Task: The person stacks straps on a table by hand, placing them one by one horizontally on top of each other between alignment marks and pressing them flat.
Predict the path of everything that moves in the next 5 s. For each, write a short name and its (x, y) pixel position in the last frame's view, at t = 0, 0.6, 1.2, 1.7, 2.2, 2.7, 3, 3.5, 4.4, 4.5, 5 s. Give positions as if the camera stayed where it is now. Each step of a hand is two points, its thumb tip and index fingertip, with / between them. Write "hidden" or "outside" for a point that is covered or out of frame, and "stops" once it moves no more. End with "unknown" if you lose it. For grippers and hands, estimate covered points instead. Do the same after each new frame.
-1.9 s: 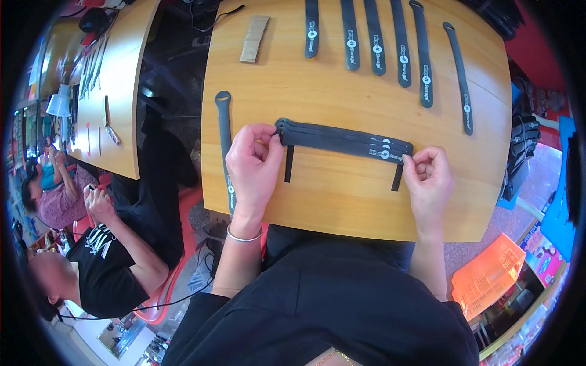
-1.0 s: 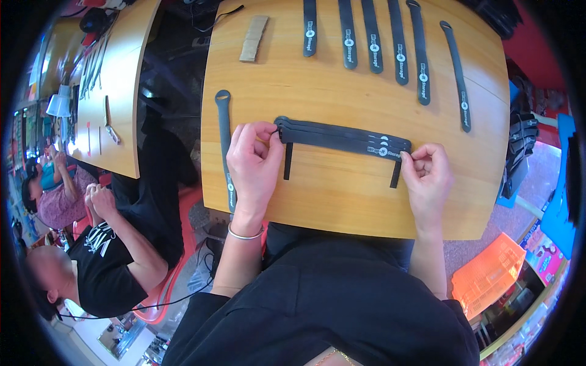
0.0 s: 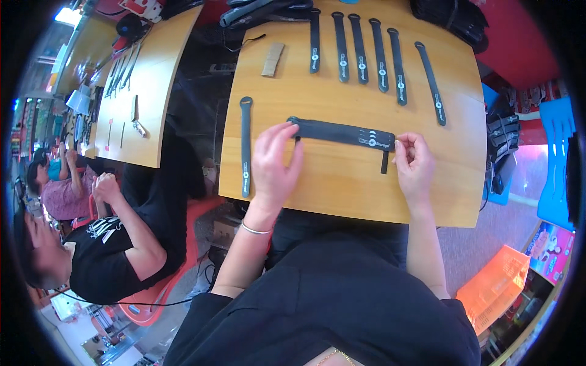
dark gray strap with white logo: (432, 82) (432, 82) (432, 82) (432, 82) (432, 82) (439, 79) (402, 127) (339, 179) (338, 147) (338, 144) (339, 142)
left hand: (301, 143)/(298, 126) (346, 169)/(339, 133) (343, 171)/(332, 124) (357, 168)/(346, 123) (361, 171)/(349, 122) (348, 212)/(341, 162) (336, 187)/(333, 146) (302, 174)/(308, 164) (289, 145)/(288, 135) (288, 142)/(288, 135) (288, 137)/(287, 129)
right hand: (399, 141)/(402, 136) (399, 139)/(401, 137) (351, 182)/(355, 140) (356, 174)/(363, 135) (399, 133)/(400, 115) (446, 104)/(455, 95) (424, 157)/(421, 148) (385, 184)/(383, 178) (401, 157)/(399, 150) stops

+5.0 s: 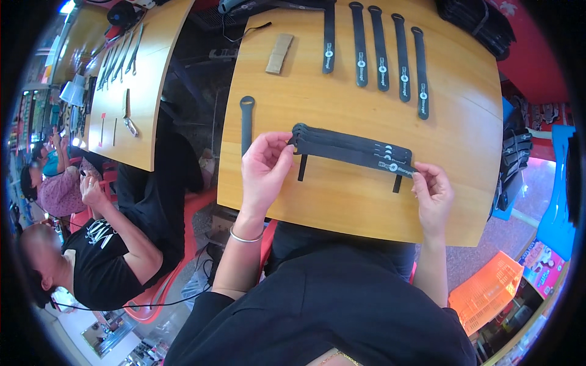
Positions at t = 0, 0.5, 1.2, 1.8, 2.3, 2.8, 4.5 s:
right hand: (416, 172)/(417, 163) (414, 168)/(419, 157) (413, 166)/(422, 152) (413, 165)/(423, 151) unknown

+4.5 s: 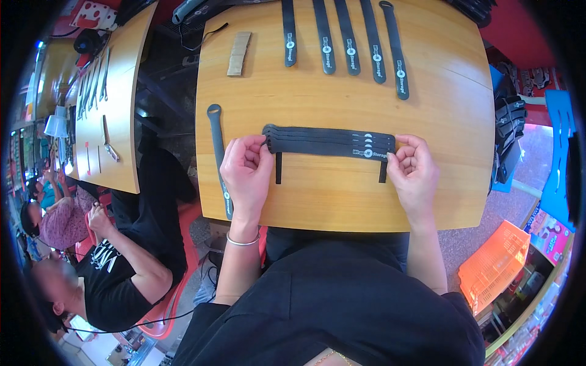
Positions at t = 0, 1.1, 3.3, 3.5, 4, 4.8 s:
dark gray strap with white logo: (397, 50) (397, 50) (397, 50) (397, 50) (397, 50) (382, 144)
left hand: (265, 145)/(264, 137) (268, 146)/(266, 137) (343, 198)/(311, 129) (337, 197)/(307, 130) (373, 226)/(373, 156) (339, 183)/(329, 139)
right hand: (392, 154)/(400, 137) (392, 154)/(400, 135) (381, 184)/(387, 144) (384, 181)/(387, 146) (406, 75)/(417, 61) (425, 168)/(423, 159)

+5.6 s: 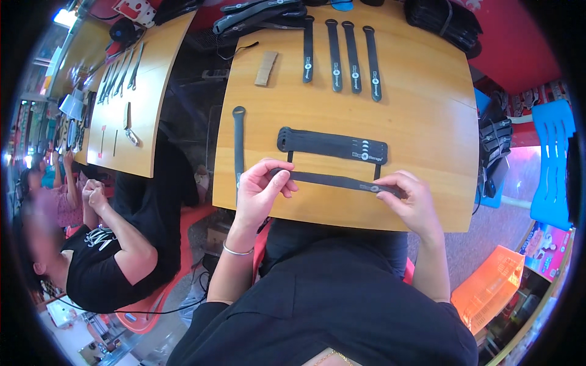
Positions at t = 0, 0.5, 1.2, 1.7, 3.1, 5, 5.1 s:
dark gray strap with white logo: (334, 181) (334, 160) (334, 155) stops
left hand: (287, 170)/(293, 165) (280, 155)/(285, 149) (281, 155)/(281, 146) (280, 148)/(278, 143) (279, 147)/(278, 144) (279, 147)/(276, 139) (279, 147)/(276, 140)
right hand: (383, 191)/(381, 182) (395, 172)/(393, 165) (393, 167)/(393, 158) (392, 165)/(398, 156) (389, 162)/(404, 148) unknown

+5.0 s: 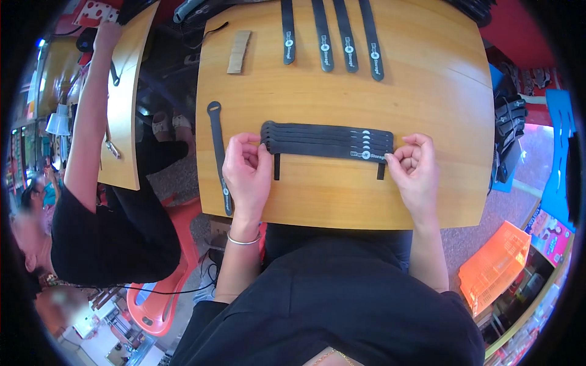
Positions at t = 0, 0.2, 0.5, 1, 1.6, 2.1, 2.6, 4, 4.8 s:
left hand: (264, 144)/(260, 136) (264, 144)/(260, 136) (265, 145)/(260, 137) (264, 144)/(259, 137) (264, 144)/(260, 137) (264, 144)/(260, 137) (265, 145)/(261, 139) (265, 142)/(263, 141) (356, 199)/(348, 141)

